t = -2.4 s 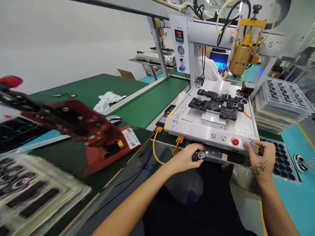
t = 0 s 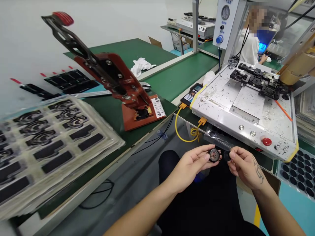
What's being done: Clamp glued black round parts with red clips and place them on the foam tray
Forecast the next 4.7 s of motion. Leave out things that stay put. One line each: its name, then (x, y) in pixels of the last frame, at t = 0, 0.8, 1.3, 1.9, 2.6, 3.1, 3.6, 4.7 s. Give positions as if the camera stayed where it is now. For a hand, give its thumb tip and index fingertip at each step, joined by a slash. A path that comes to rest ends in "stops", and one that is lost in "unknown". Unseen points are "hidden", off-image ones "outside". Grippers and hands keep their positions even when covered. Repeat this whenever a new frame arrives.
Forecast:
black round housing: (214, 155) (213, 157) (214, 158) (214, 159) (207, 151) (202, 154) (191, 154) hidden
black round cover disc: (226, 155) (213, 157) (214, 157) (214, 157) (207, 150) (202, 152) (191, 153) hidden
left hand: (212, 155)/(216, 146) (213, 158)/(217, 147) (215, 158)/(219, 148) (216, 163)/(219, 151) (207, 158)/(203, 147) (203, 160)/(201, 157) (192, 158)/(189, 159) unknown
right hand: (230, 152)/(231, 158) (218, 155)/(220, 160) (219, 155)/(222, 161) (218, 157)/(221, 162) (209, 151)/(211, 152) (205, 154)/(205, 152) (193, 154)/(195, 154) unknown

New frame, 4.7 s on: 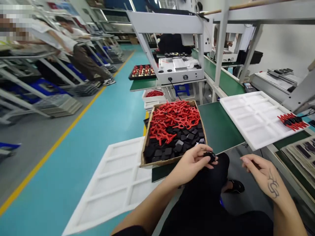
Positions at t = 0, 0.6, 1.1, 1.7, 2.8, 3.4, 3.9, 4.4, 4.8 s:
black round housing: (209, 157) (168, 139) (174, 140) (174, 140) (174, 141) (170, 139) (170, 138) stops
black round cover disc: (209, 156) (168, 138) (174, 139) hidden hidden hidden hidden hidden hidden
red spring clip: hidden hidden hidden hidden hidden hidden (191, 126) (186, 138) (186, 137)
left hand: (214, 157)/(213, 152) (168, 136)/(171, 134) (172, 135)/(179, 133) (171, 137)/(182, 133) (176, 141)/(181, 137) (172, 138)/(177, 134) stops
right hand: (244, 159)/(241, 164) (187, 144)/(184, 143) (184, 142)/(175, 138) (183, 144)/(172, 138) (182, 136)/(176, 131) (177, 120)/(179, 122) (192, 129)/(193, 122) (189, 139)/(188, 137) (190, 138)/(187, 137)

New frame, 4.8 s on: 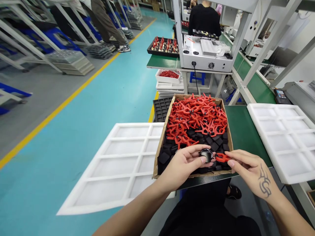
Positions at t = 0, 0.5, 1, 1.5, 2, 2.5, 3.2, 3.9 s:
black round housing: (206, 155) (207, 157) (207, 157) (208, 157) (216, 156) (237, 153) (240, 161) (237, 165)
black square pad: (206, 156) (207, 157) (207, 156) (208, 157) (216, 156) (237, 154) (240, 162) (238, 167)
red spring clip: (222, 157) (219, 159) (216, 160) (216, 161) (225, 158) (245, 157) (249, 165) (244, 168)
red spring clip: hidden hidden hidden hidden hidden hidden (225, 159) (229, 166)
left hand: (210, 159)/(211, 148) (210, 160)/(212, 150) (211, 161)/(214, 150) (212, 161)/(214, 152) (207, 145)/(211, 142) (201, 129)/(200, 134) (223, 160)/(225, 161) (227, 165)/(228, 171)
right hand: (229, 162)/(222, 156) (224, 161)/(218, 158) (222, 161)/(216, 159) (221, 162)/(216, 159) (229, 159)/(225, 157) (253, 159)/(244, 154) (259, 166)/(249, 162) (252, 168)/(244, 166)

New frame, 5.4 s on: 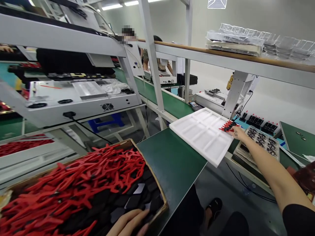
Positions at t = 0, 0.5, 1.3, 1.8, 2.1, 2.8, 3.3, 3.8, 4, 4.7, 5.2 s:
right hand: (229, 132)/(230, 129) (230, 132)/(231, 129) (260, 225)/(252, 227) outside outside outside unknown

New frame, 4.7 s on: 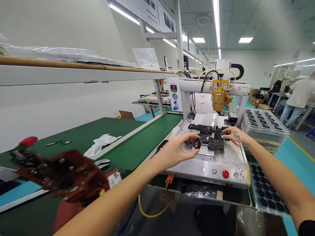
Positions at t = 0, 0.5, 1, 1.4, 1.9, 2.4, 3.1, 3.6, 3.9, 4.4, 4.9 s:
black round housing: (197, 144) (184, 159) (180, 174) (174, 209) (181, 206) (179, 207) (187, 201) (183, 206) (174, 216) (171, 221) (171, 223)
black round cover disc: hidden hidden hidden hidden hidden hidden hidden (205, 198) (189, 208) (189, 213) (186, 217)
left hand: (197, 149)/(198, 141) (181, 166)/(185, 155) (178, 181)/(183, 169) (174, 215)/(177, 203) (181, 215)/(184, 203) (178, 217)/(182, 206) (188, 209)/(188, 200) (185, 211)/(185, 198) (178, 224)/(178, 207) (166, 221)/(175, 207) (164, 224)/(174, 209)
right hand: (221, 136)/(221, 134) (222, 135)/(221, 136) (228, 137)/(228, 134) (237, 181)/(242, 179) (189, 194)/(186, 192) (186, 214)/(183, 215) (208, 204)/(205, 204) (205, 197)/(204, 195) (189, 203)/(193, 204) (190, 207)/(195, 213) (186, 212)/(193, 219)

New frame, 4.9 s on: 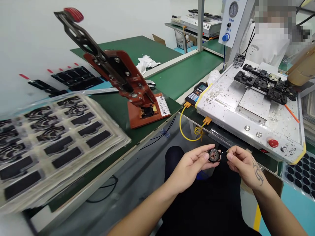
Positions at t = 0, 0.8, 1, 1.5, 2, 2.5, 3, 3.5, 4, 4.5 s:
black round housing: (214, 155) (215, 157) (215, 158) (215, 157) (213, 153) (209, 153) (200, 153) (102, 196) outside hidden
black round cover disc: (224, 156) (215, 157) (215, 157) (215, 155) (213, 152) (209, 151) (200, 152) (98, 195) hidden hidden
left hand: (210, 154)/(215, 146) (213, 157)/(218, 147) (214, 157)/(219, 148) (215, 161)/(219, 148) (210, 158)/(209, 139) (208, 158)/(208, 154) (200, 156)/(198, 157) (91, 213)/(97, 208) unknown
right hand: (227, 154)/(229, 160) (220, 156)/(222, 161) (220, 156)/(222, 162) (219, 156)/(221, 161) (216, 156)/(216, 154) (212, 154)/(211, 153) (202, 154)/(203, 153) (114, 189)/(118, 178) outside unknown

